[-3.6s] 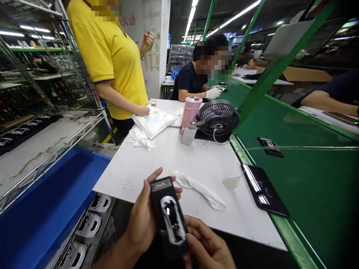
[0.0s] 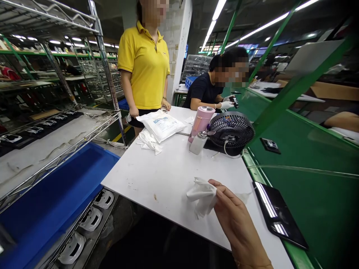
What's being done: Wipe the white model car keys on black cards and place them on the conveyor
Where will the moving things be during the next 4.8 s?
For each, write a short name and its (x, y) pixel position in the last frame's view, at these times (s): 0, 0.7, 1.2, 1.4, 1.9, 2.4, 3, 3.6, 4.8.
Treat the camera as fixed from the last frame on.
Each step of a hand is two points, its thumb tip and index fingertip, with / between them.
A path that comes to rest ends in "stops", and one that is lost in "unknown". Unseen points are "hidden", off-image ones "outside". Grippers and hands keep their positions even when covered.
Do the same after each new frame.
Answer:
white model car on black card: hidden (157, 198) (169, 196) (167, 234) (161, 206) (161, 194) (161, 197) (160, 196) (163, 212)
white wiping cloth: (202, 197) (177, 219) (188, 226) (204, 234) (203, 199) (168, 207) (182, 213) (184, 217) (187, 195)
right hand: (217, 188)/(215, 196) (187, 205)/(183, 199) (187, 200)/(184, 203) (189, 210)/(187, 218) (202, 184)/(199, 184) (171, 213)/(160, 202) (186, 214)/(179, 199) (190, 219)/(185, 206) (193, 205)/(183, 192)

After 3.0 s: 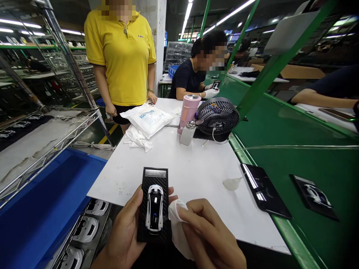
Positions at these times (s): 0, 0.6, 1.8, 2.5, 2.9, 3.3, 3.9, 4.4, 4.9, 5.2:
white model car on black card: (154, 205) (153, 204) (158, 224) (146, 246) (142, 238) (148, 212) (147, 211) (146, 206) stops
white wiping cloth: (179, 226) (182, 231) (182, 202) (183, 227) (188, 232) (187, 226) (173, 232) (161, 237) (159, 243) (159, 240)
left hand: (143, 189)/(166, 189) (144, 190)/(156, 184) (151, 200)/(169, 204) (148, 212)/(167, 227) (144, 206)/(164, 224) (141, 192)/(159, 192) (151, 200)/(161, 192) (138, 190)/(145, 193) (134, 192)/(135, 185) (135, 197)/(137, 193)
right hand: (183, 225)/(174, 211) (189, 230)/(182, 218) (190, 211)/(178, 200) (191, 218)/(170, 219) (195, 219)/(178, 227) (199, 219)/(190, 209) unknown

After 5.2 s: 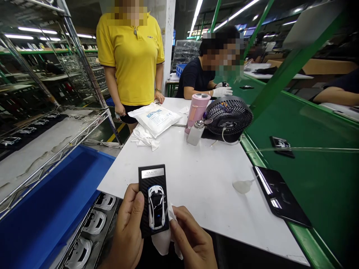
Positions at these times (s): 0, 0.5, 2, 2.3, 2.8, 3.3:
white wiping cloth: (167, 235) (169, 230) (186, 213) (169, 230) (168, 230) (209, 190)
left hand: (144, 192)/(146, 189) (147, 192)/(147, 185) (144, 185)/(144, 181) (145, 184)/(147, 184) (151, 193)/(150, 192) (148, 190)/(150, 188)
right hand: (172, 220)/(166, 210) (177, 217)/(171, 208) (198, 205)/(193, 198) (177, 222)/(172, 213) (175, 216)/(170, 208) (219, 181)/(229, 173)

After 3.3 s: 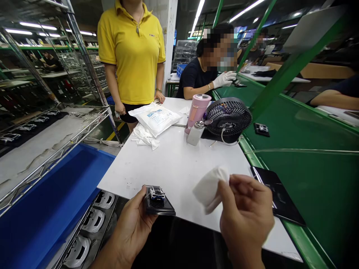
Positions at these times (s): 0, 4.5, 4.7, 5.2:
white model car on black card: (158, 200) hidden outside outside
white model car on black card: hidden (81, 217) (167, 191) (173, 226)
white wiping cloth: (210, 188) (204, 183) stops
left hand: (149, 188)/(151, 186) (56, 190)/(67, 190) (151, 183)/(152, 193) (168, 202)/(192, 235)
right hand: (220, 180)/(229, 172) (167, 203)/(159, 196) (193, 196)/(184, 182) (209, 196)/(201, 191)

